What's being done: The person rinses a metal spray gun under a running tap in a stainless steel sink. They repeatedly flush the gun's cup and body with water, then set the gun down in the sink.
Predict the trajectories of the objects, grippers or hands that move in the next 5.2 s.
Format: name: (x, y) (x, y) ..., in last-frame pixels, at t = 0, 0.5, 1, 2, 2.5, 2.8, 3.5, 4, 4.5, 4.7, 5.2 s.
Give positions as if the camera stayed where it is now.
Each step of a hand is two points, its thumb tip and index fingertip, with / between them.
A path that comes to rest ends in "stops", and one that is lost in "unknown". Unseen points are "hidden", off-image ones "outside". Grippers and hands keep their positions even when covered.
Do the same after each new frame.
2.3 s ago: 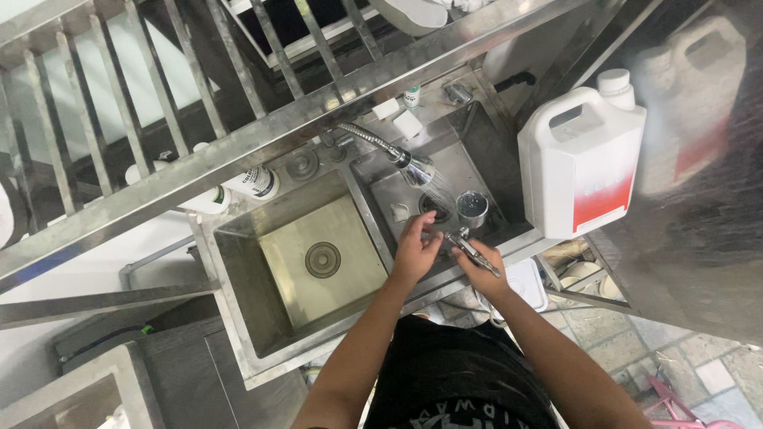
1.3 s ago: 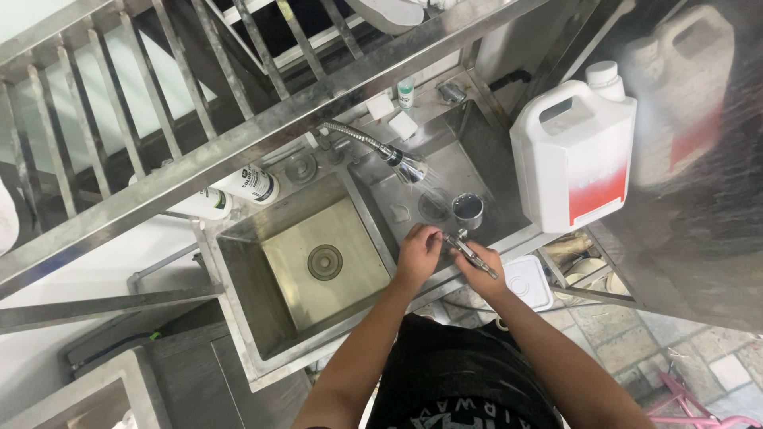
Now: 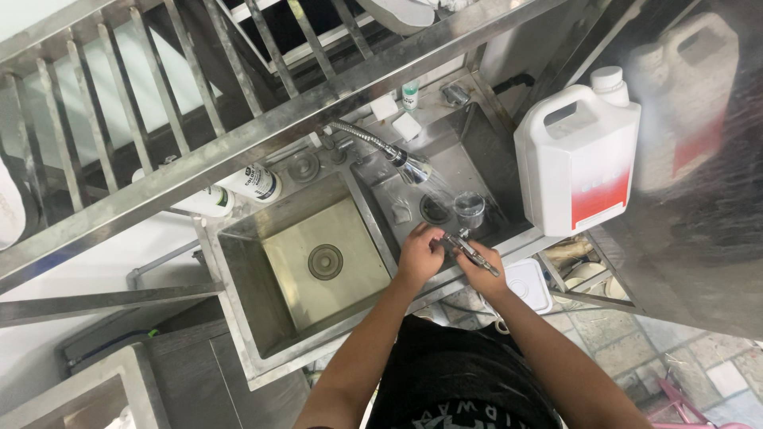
metal spray gun with cup: (464, 235) (467, 233) (467, 234) (468, 235) (468, 236) (469, 235) (492, 211) (501, 219) (451, 225) stops
left hand: (436, 243)/(441, 234) (437, 243)/(442, 234) (438, 244)/(443, 234) (441, 245)/(444, 235) (440, 248)/(443, 238) (442, 247)/(445, 236) (442, 251)/(440, 227) (436, 249)/(435, 229) (428, 247)/(427, 231) stops
right hand: (457, 254)/(457, 252) (458, 254)/(459, 250) (460, 254)/(458, 251) (460, 253)/(461, 253) (462, 257)/(461, 252) (462, 256)/(462, 252) (483, 245)/(497, 215) (494, 246)/(503, 237) (445, 245)/(447, 238) stops

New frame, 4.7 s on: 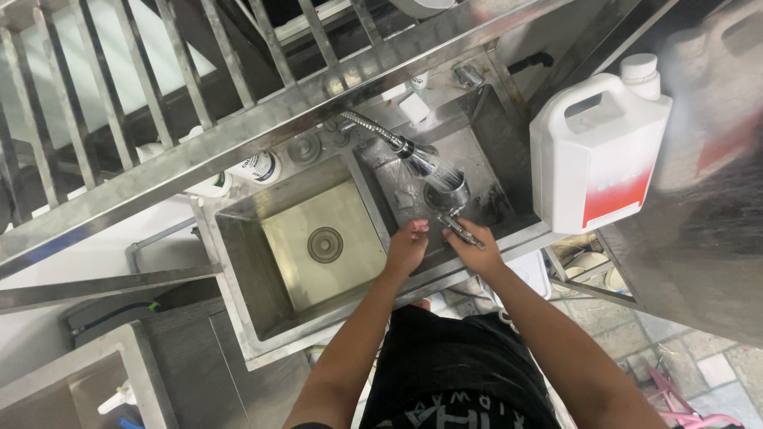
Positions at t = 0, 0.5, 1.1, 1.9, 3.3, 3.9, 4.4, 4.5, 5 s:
metal spray gun with cup: (452, 214) (451, 214) (450, 213) (454, 218) (466, 234) stops
left hand: (425, 237)/(425, 220) (426, 238)/(428, 220) (425, 239)/(427, 221) (426, 239)/(428, 221) (444, 236)/(444, 230) stops
right hand: (446, 232)/(449, 231) (443, 231)/(447, 231) (443, 232)/(446, 230) (446, 235)/(450, 233) (458, 253)/(458, 248) stops

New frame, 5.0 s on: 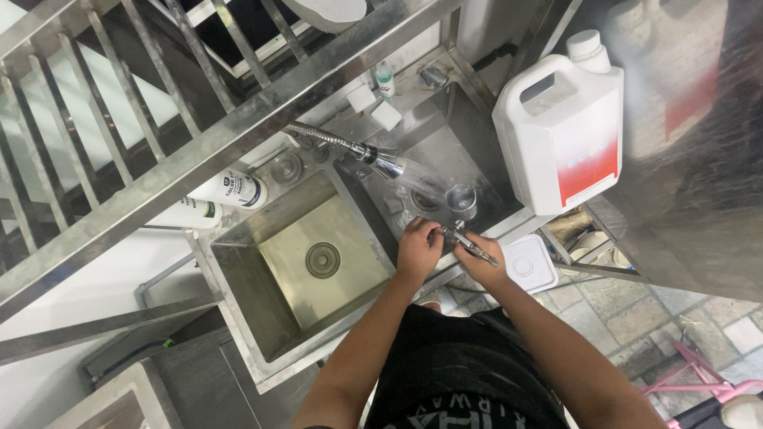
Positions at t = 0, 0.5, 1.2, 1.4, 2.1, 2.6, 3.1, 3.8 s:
metal spray gun with cup: (460, 226) (465, 228) (467, 230) (466, 230) (466, 227) (466, 227) (466, 228) (487, 190)
left hand: (439, 231)/(437, 226) (444, 227)/(441, 223) (443, 230)/(441, 222) (444, 230)/(442, 223) (445, 228)/(442, 220) (443, 226)/(441, 221) (444, 228)/(442, 222) (370, 225)/(369, 210)
right hand: (455, 246)/(456, 242) (455, 243)/(464, 245) (452, 246)/(459, 241) (454, 244)/(461, 242) (456, 239)/(462, 241) (457, 243)/(459, 239) (453, 242)/(463, 245) (491, 226)/(489, 208)

